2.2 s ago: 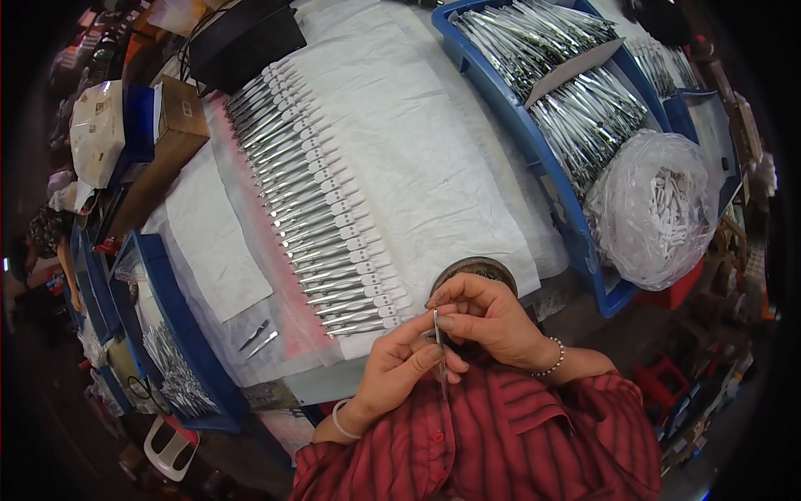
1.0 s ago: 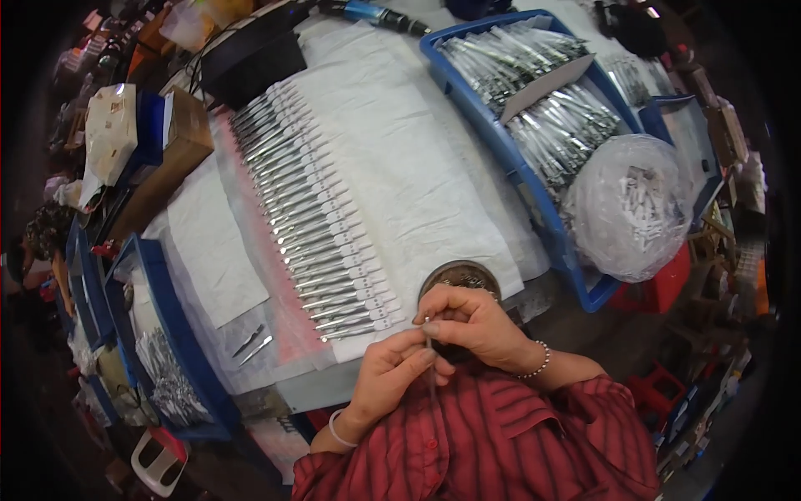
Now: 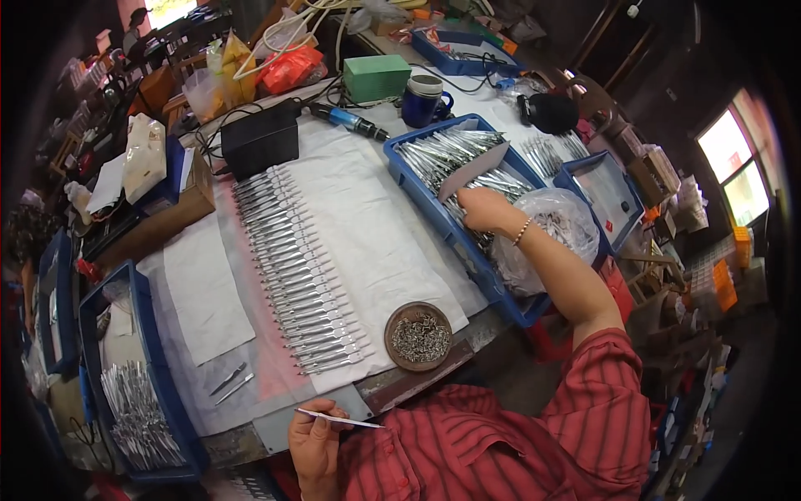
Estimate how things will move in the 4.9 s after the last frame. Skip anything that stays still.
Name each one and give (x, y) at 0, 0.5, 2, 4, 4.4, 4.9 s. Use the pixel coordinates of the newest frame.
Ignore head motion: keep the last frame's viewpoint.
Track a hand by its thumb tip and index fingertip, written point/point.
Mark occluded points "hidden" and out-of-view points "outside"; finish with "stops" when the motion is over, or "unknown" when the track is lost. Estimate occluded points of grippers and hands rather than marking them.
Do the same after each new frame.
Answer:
silver metal compass leg: (339, 420) (345, 417) (386, 418) (403, 419) (414, 423) (432, 416)
silver metal compass leg: hidden (469, 191) (405, 421) (406, 415) (418, 422) (435, 417)
left hand: (322, 418)/(326, 403) (335, 412)/(332, 388) (387, 428)/(385, 415) (392, 397)/(396, 397) (402, 402)/(412, 404) (421, 402)/(441, 413)
right hand: (472, 213)/(469, 207) (482, 202)/(477, 192) (403, 408)/(392, 410) (382, 379)/(393, 381) (408, 392)/(417, 391) (569, 392)/(555, 387)

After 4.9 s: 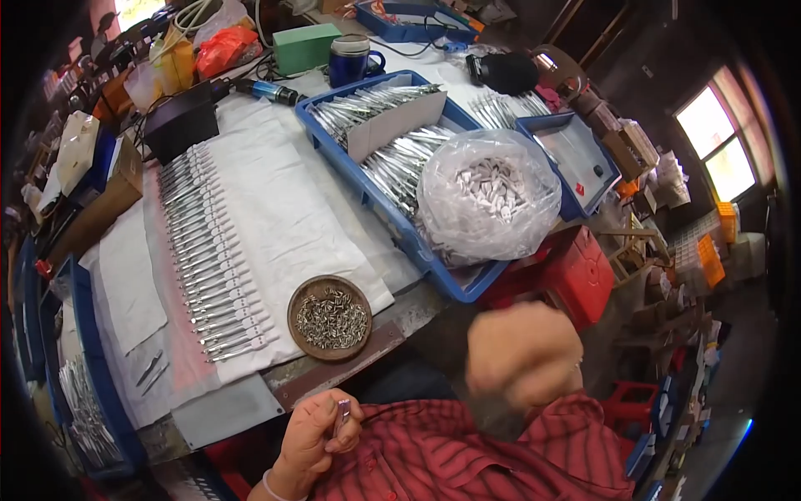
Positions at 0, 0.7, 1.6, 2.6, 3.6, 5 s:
silver metal compass leg: (340, 417) (327, 414) (344, 402) (353, 402) (346, 408) (343, 408)
silver metal compass leg: (344, 418) (331, 415) (348, 403) (356, 402) (349, 408) (346, 410)
left hand: (325, 399)/(354, 414) (313, 393)/(340, 408) (329, 381)/(355, 398) (344, 383)/(366, 396) (332, 387)/(358, 402) (325, 384)/(355, 402)
right hand: (515, 399)/(494, 391) (569, 469)/outside (517, 233)/(521, 208) (429, 262)/(427, 231) (483, 210)/(487, 201) (368, 362)/(351, 342)

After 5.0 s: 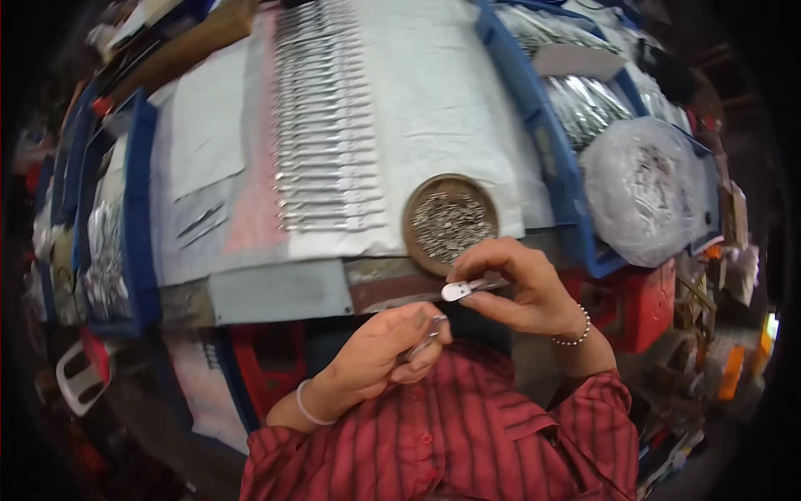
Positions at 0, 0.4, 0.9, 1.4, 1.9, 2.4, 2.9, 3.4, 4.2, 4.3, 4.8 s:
silver metal compass leg: (423, 342) (387, 348) (394, 357) (392, 356) (382, 351) (381, 344) (376, 345) (375, 336) (366, 319) (354, 311) (358, 318)
silver metal compass leg: (425, 344) (391, 351) (397, 359) (396, 358) (385, 353) (384, 345) (380, 345) (378, 336) (370, 319) (358, 311) (362, 318)
white plastic compass head: (458, 291) (412, 308) (415, 327) (401, 323) (387, 326) (384, 313) (378, 311) (379, 301) (372, 279) (359, 275) (364, 280)
left hand: (414, 307)/(438, 339) (388, 314)/(411, 343) (395, 322)/(421, 346) (386, 325)/(413, 344) (377, 316)/(405, 338) (370, 302)/(399, 322) (367, 302)/(393, 317) (366, 294)/(393, 309) (352, 272)/(385, 290) (341, 268)/(373, 287) (342, 273)/(377, 290)
right hand: (473, 299)/(469, 270) (431, 312)/(413, 290) (426, 338)/(411, 318) (468, 253)/(422, 229) (392, 224)/(383, 252) (360, 216)/(355, 242) (355, 207)/(350, 235) (352, 195)/(346, 224) (394, 192)/(386, 179) (442, 208)/(438, 189) (466, 239)/(462, 223)

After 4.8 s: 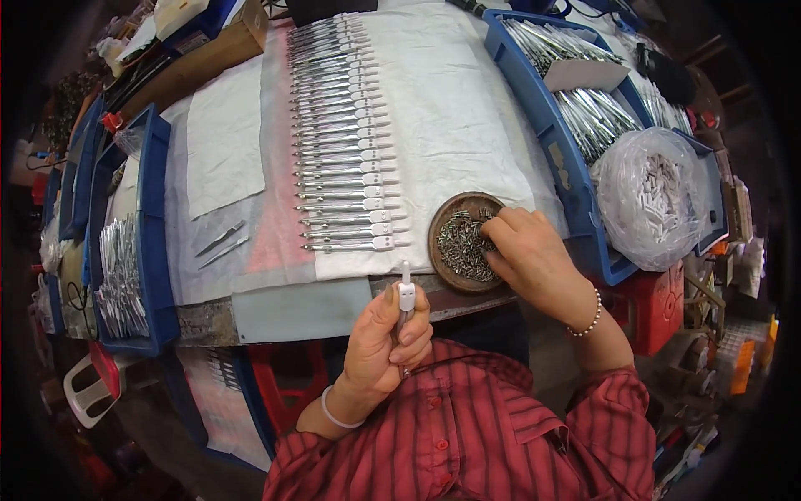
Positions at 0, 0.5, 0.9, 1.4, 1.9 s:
silver metal compass leg: (400, 331) (404, 333) (409, 334) (416, 335) (420, 338)
silver metal compass leg: (404, 331) (408, 332) (413, 334) (419, 335) (424, 339)
white plastic compass head: (407, 293) (411, 298) (418, 300) (426, 303) (431, 306)
small metal screw: hidden hidden (448, 280) (445, 302) (437, 311)
right hand: (498, 253)/(495, 237) (495, 233)/(493, 225) (462, 288)/(460, 280) (457, 298)/(463, 288) (449, 318)/(445, 306)

